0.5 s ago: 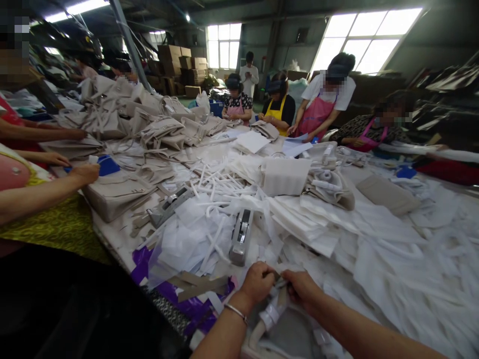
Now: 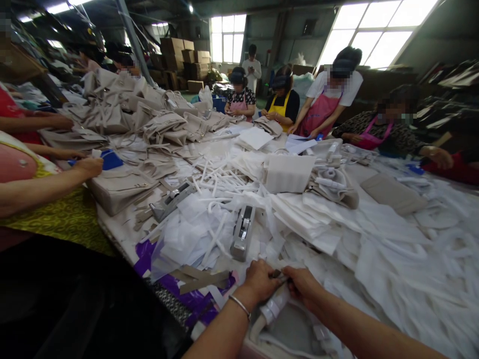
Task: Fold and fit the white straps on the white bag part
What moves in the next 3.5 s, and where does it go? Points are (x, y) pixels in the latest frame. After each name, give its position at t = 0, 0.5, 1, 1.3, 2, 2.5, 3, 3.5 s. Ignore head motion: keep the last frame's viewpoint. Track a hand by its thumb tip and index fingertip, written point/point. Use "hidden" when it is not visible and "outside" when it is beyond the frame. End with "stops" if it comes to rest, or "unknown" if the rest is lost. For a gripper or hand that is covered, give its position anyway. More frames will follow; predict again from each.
right hand: (284, 270)/(285, 278) (296, 289)/(289, 289) (282, 273)/(271, 276) (280, 270)/(281, 277) (274, 272)/(278, 279) (281, 275)/(282, 278) (285, 271)/(286, 279) (288, 277)/(279, 278)

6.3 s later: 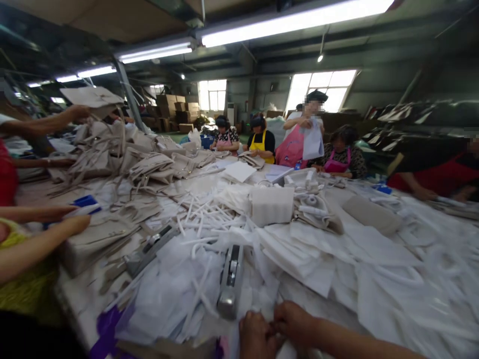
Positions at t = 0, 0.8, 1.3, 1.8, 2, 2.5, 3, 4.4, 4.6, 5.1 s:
white bag with foam-wrapped handles: (286, 351) outside outside outside outside outside outside outside stops
right hand: (279, 331)/(276, 334) (286, 341)/(281, 340) (284, 338)/(282, 335) (286, 336)/(280, 335) (287, 336)/(280, 335) (286, 334)/(277, 334) (287, 335)/(277, 334) (275, 311)/(270, 312) (276, 315)/(271, 313) (281, 334)/(279, 340)

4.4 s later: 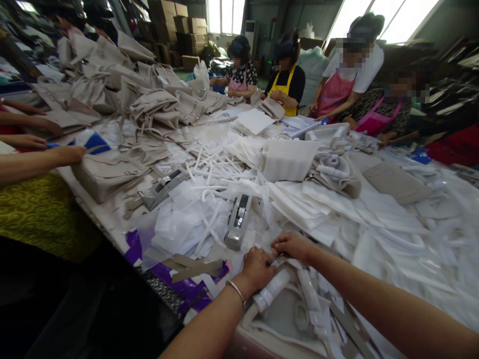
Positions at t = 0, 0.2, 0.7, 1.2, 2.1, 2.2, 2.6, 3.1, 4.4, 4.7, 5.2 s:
right hand: (276, 249)/(270, 249) (276, 252)/(271, 250) (278, 264)/(276, 268) (281, 264)/(277, 265) (275, 259)/(273, 264) (276, 261)/(273, 264) (281, 269)/(276, 271) (278, 261)/(276, 266) (276, 269)/(274, 268) (278, 266)/(276, 267) (303, 320)/(283, 308)

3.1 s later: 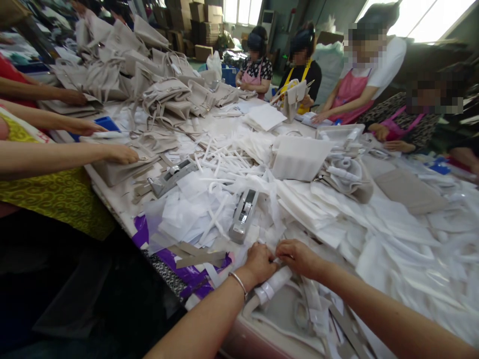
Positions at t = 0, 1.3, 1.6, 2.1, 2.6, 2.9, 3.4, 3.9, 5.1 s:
white bag with foam-wrapped handles: (286, 304) (285, 310) (285, 310) (285, 313) (292, 310) (294, 307) (291, 301) (295, 300) (297, 312)
left hand: (277, 266)/(272, 265) (275, 267)/(270, 265) (276, 267)/(270, 266) (277, 265)/(278, 259) (283, 262)/(276, 258) (283, 261)/(275, 257) (289, 258)/(292, 249) (305, 254)/(299, 258) (283, 265)/(282, 254)
right hand: (282, 258)/(279, 262) (278, 265)/(277, 264) (281, 263)/(279, 263) (304, 316)/(284, 303) (331, 319)/(315, 316) (334, 316)/(320, 312) (314, 265)/(305, 252) (311, 258)/(303, 248) (329, 278)/(319, 268)

